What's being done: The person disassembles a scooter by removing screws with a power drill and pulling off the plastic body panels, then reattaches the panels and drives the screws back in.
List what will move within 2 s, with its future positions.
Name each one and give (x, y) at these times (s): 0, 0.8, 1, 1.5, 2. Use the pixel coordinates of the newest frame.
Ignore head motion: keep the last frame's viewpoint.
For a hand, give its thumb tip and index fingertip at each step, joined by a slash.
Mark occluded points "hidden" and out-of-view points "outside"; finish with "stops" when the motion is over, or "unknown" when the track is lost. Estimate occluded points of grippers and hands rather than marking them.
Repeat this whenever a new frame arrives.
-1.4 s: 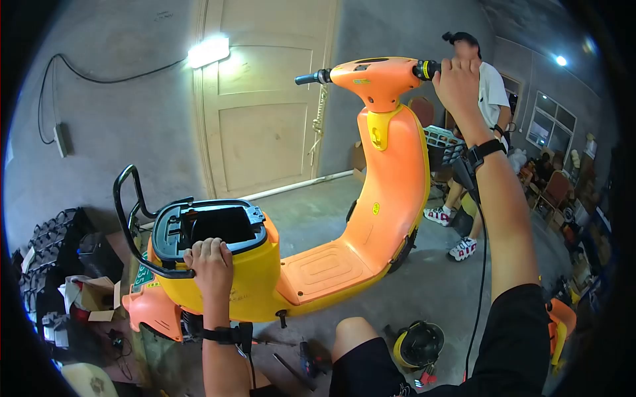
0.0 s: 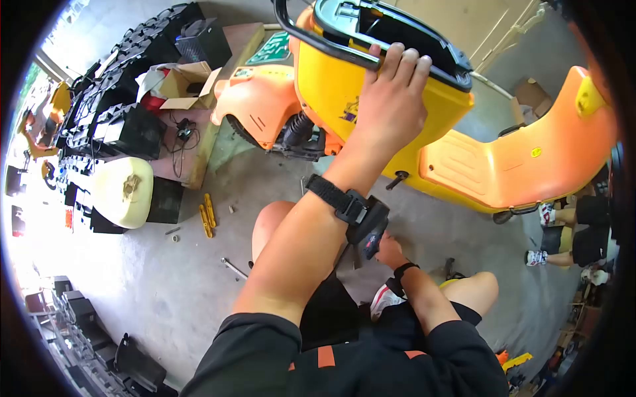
blue cordless power drill: (373, 244) (528, 258) (539, 223) (555, 222) (550, 216)
left hand: (418, 96)/(426, 61) (479, 143)/(481, 157) (471, 135)/(471, 145) (491, 157)/(492, 157) (498, 166)/(501, 162)
right hand: (376, 255)/(385, 232) (497, 306)/(483, 256) (539, 258)/(500, 207) (552, 262)/(517, 217) (548, 250)/(512, 212)

